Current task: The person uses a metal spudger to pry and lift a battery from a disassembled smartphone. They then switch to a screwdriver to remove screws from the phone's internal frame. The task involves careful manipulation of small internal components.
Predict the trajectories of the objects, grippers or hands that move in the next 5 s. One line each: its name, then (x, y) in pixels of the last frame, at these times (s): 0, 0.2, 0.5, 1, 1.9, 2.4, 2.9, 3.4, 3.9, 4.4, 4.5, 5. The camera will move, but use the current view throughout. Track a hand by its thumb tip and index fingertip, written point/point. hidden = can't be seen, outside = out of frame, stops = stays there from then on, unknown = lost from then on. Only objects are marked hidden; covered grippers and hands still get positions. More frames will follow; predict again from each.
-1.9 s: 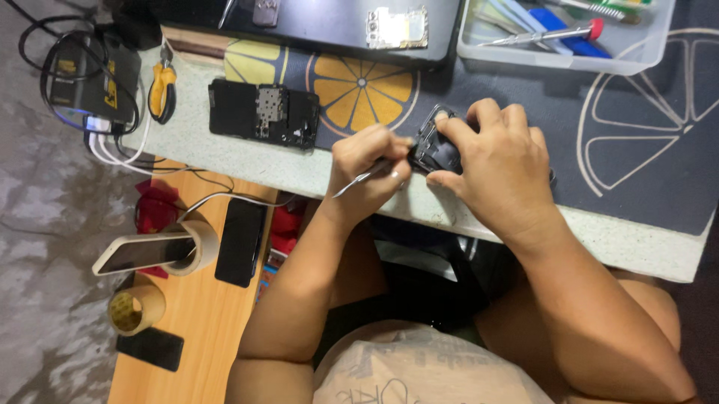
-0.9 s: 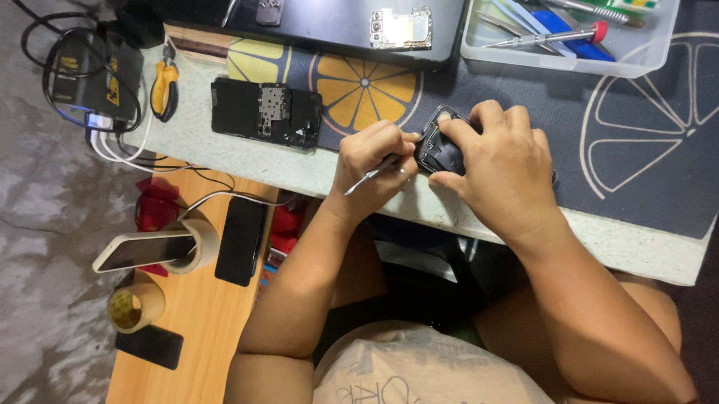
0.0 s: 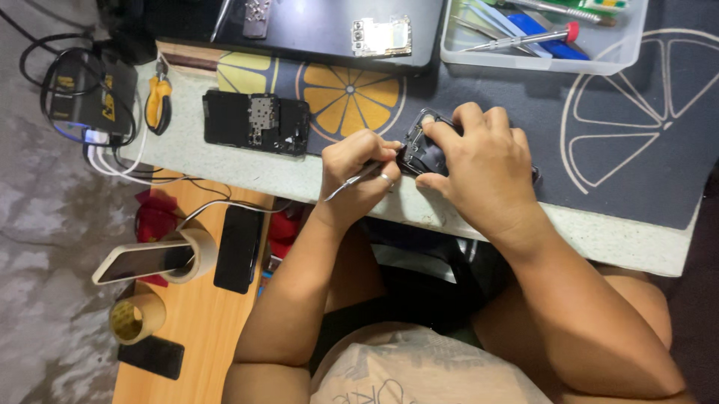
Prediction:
metal spudger: (357, 177) (363, 177) (362, 173) (340, 160) (396, 164) (365, 137) (348, 207) (347, 203) (352, 207) (355, 213) (357, 213) (362, 207)
left hand: (393, 156)/(385, 153) (396, 157)/(391, 152) (395, 158)/(388, 153) (380, 141)/(376, 140) (404, 151)/(401, 141) (377, 118)/(372, 124) (373, 172)/(366, 171) (378, 181)/(371, 174) (383, 186)/(380, 179) (381, 191)/(385, 181) (379, 192)/(385, 179) (384, 187)/(383, 179)

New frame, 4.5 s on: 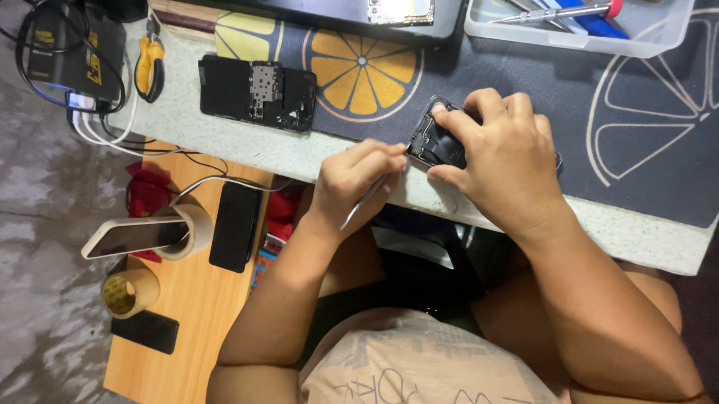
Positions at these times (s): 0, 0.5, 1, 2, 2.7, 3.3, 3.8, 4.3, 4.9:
metal spudger: (366, 195) (373, 188) (369, 192) (374, 178) (373, 179) (387, 152) (330, 195) (394, 215) (340, 191)
left hand: (391, 173)/(399, 159) (398, 168)/(398, 160) (403, 158)/(393, 158) (409, 147)/(414, 131) (408, 159)/(407, 149) (414, 132)/(415, 126) (371, 157)/(376, 156) (420, 171)/(419, 140) (343, 192)/(374, 143)

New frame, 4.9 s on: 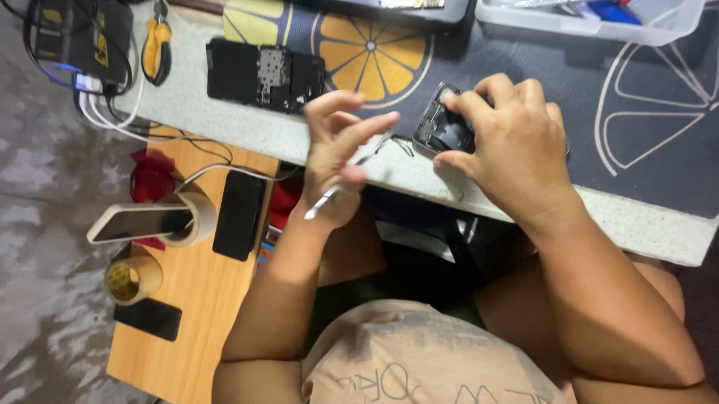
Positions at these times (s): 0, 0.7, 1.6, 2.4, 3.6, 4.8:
metal spudger: (346, 177) (365, 171) (360, 158) (400, 179) (415, 178) (414, 178)
opened smartphone with battery: (449, 127) (449, 125) (449, 124) (453, 150) stops
left hand: (349, 178)/(380, 130) (403, 153)/(399, 144) (394, 157)/(394, 146) (415, 163)/(416, 150) (423, 160)/(427, 144) (425, 162)/(429, 145)
right hand: (441, 163)/(451, 104) (437, 163)/(454, 109) (442, 165)/(450, 104) (437, 155)/(478, 99) (451, 171)/(446, 126) (450, 174)/(444, 130)

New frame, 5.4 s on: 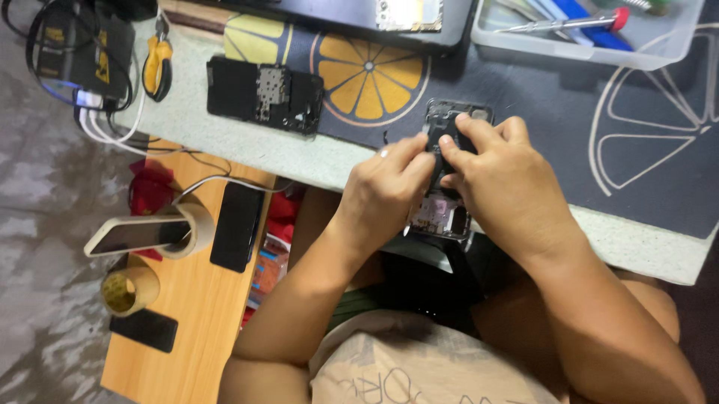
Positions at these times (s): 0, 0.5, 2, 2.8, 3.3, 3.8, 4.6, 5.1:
metal spudger: (416, 189) (408, 190) (400, 184) (402, 192) (402, 201) (405, 189) (385, 187) (388, 201)
left hand: (425, 170)/(427, 159) (415, 181)/(421, 164) (417, 174)/(414, 161) (418, 177)/(414, 166) (419, 182)/(414, 175) (423, 173)/(411, 172) (403, 176)/(400, 168) (412, 177)/(402, 178)
right hand: (450, 183)/(444, 142) (453, 182)/(445, 143) (451, 184)/(447, 143) (453, 180)/(447, 142) (453, 183)/(447, 143) (453, 185)/(447, 146) (454, 183)/(448, 144) (438, 196)/(446, 137)

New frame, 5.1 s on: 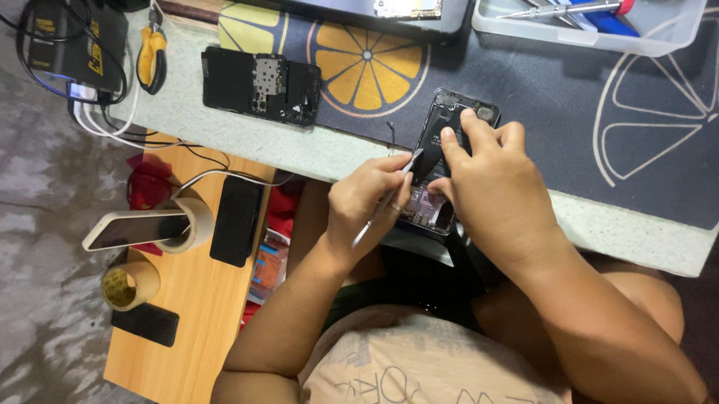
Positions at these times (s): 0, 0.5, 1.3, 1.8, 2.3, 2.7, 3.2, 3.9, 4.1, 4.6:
metal spudger: (386, 199) (391, 192) (398, 191) (398, 198) (400, 189) (398, 193) (402, 186) (388, 198) (378, 191) (384, 204)
left hand: (410, 175)/(400, 176) (411, 169)/(403, 170) (414, 171)/(406, 174) (416, 167)/(408, 168) (414, 173)/(406, 174) (415, 164)/(404, 169) (417, 163)/(415, 154) (410, 177)/(398, 182) (405, 168)/(391, 170) (408, 179)/(398, 184)

